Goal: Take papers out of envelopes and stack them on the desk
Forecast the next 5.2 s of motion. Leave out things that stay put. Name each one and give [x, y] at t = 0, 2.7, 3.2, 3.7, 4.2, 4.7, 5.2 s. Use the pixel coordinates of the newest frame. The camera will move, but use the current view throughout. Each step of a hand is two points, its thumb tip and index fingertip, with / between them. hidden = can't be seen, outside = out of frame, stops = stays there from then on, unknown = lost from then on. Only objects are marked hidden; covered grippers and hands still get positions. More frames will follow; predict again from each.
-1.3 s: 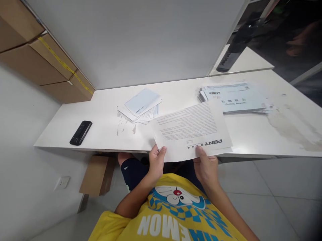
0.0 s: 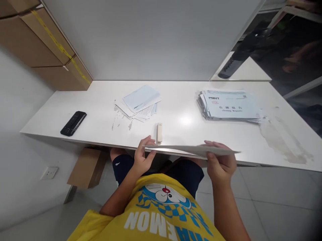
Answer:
pale blue PONY printed pages: [190, 149] [229, 106] stops
pale blue PONY sheet: [141, 98] [145, 103] [157, 108] [184, 137] [196, 147] hidden hidden
white sheet with dense table: hidden hidden [139, 101] [140, 101] [188, 128] [174, 142] [173, 140]
left hand: [153, 152]/[149, 137] [140, 121]/[143, 115] [160, 131]/[164, 128] [139, 116]/[138, 112] [161, 149]/[169, 147] [156, 152]/[157, 142] [148, 140]/[146, 135]
right hand: [202, 151]/[205, 143] [195, 137]/[195, 131] [189, 139]/[185, 139] [181, 148]/[183, 144] [177, 157]/[177, 150] [173, 158]/[174, 145] [184, 149]/[186, 140]

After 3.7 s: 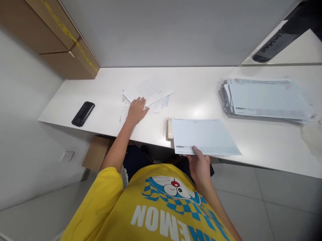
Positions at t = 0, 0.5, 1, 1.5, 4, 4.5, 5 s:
pale blue PONY sheet: [202, 137] [217, 152] hidden hidden hidden hidden hidden
white sheet with dense table: [150, 90] [207, 126] [187, 140] [185, 137] hidden [255, 98] [255, 98]
white pages with blank back: hidden [154, 91] [154, 91] [154, 91] [152, 88] [186, 108] [192, 125]
left hand: [148, 106]/[147, 102] [171, 145]/[181, 144] [165, 148]/[167, 137] [157, 135]/[155, 129] [155, 102]/[151, 95] [163, 124]/[169, 121] [161, 114]/[165, 107]
right hand: [193, 146]/[196, 141] [188, 155]/[188, 147] [184, 156]/[186, 142] [197, 146]/[200, 137] unknown

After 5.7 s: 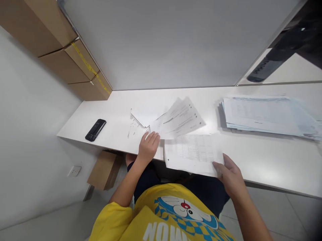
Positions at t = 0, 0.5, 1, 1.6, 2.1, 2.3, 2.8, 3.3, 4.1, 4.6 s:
white pages with blank back: [194, 155] [193, 154] [181, 138] [184, 142] [187, 145] [160, 154] [149, 182] [161, 179] [173, 174] [180, 166]
white form with black dots: [179, 120] [167, 126] [203, 164] [200, 174] [200, 177] [198, 164] [188, 133] [182, 119] [159, 113] [159, 113]
small cream stapler: [174, 144] [174, 144] [174, 144] [174, 144] [174, 144] [174, 144] [174, 144] [174, 144] [174, 139] [170, 138]
left hand: [156, 140]/[160, 137] [157, 153]/[160, 151] [173, 174]/[177, 177] [158, 152]/[160, 146] [164, 153]/[165, 147] [149, 151]/[152, 148] [138, 179]/[142, 180] [147, 174]/[152, 175] [156, 164]/[159, 167] [155, 157]/[152, 149]
right hand: [213, 159]/[212, 151] [211, 161]/[210, 152] [229, 163]/[214, 160] [219, 171]/[211, 166] [221, 170]/[214, 170] [215, 155]/[212, 154] [185, 130]/[185, 126] [180, 118]/[183, 117] [177, 145]/[176, 138] [214, 151]/[191, 151]

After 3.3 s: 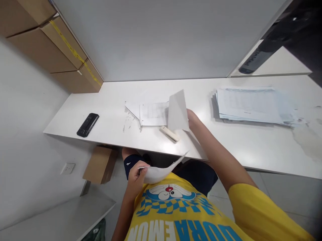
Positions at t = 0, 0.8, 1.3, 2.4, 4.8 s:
white pages with blank back: [161, 172] [173, 166] [177, 158] [187, 156] [248, 109]
white form with black dots: [178, 112] [155, 106] [155, 106] [155, 106] [155, 110]
left hand: [145, 167]/[150, 168] [154, 157]/[157, 159] [152, 150]/[149, 143] [159, 149]/[163, 138] [155, 122]/[158, 118]
right hand: [176, 110]/[178, 110] [174, 137]/[172, 130] [208, 141]/[186, 143] [207, 149]/[203, 143] [201, 125]/[202, 121]

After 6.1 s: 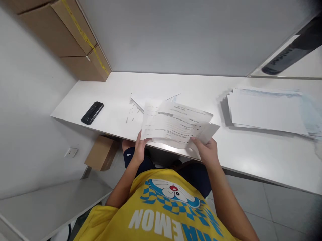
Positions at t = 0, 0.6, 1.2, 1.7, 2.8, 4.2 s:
white form with black dots: [180, 124] [184, 133] [193, 140] [183, 155] [183, 164] [185, 162]
left hand: [140, 138]/[144, 128] [154, 140]/[154, 132] [165, 150]/[163, 141] [158, 151]/[156, 159] [164, 154]/[162, 161] [164, 151]/[161, 160]
right hand: [192, 136]/[192, 134] [198, 144]/[200, 137] [202, 149]/[200, 146] [202, 159]/[198, 156] [202, 159]/[199, 157] [205, 154]/[206, 140]

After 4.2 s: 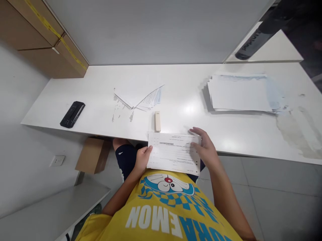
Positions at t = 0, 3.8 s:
white form with black dots: [174, 153] [236, 88]
left hand: [153, 146]/[152, 154] [113, 107]/[119, 108]
right hand: [192, 142]/[191, 129] [195, 115]/[190, 106]

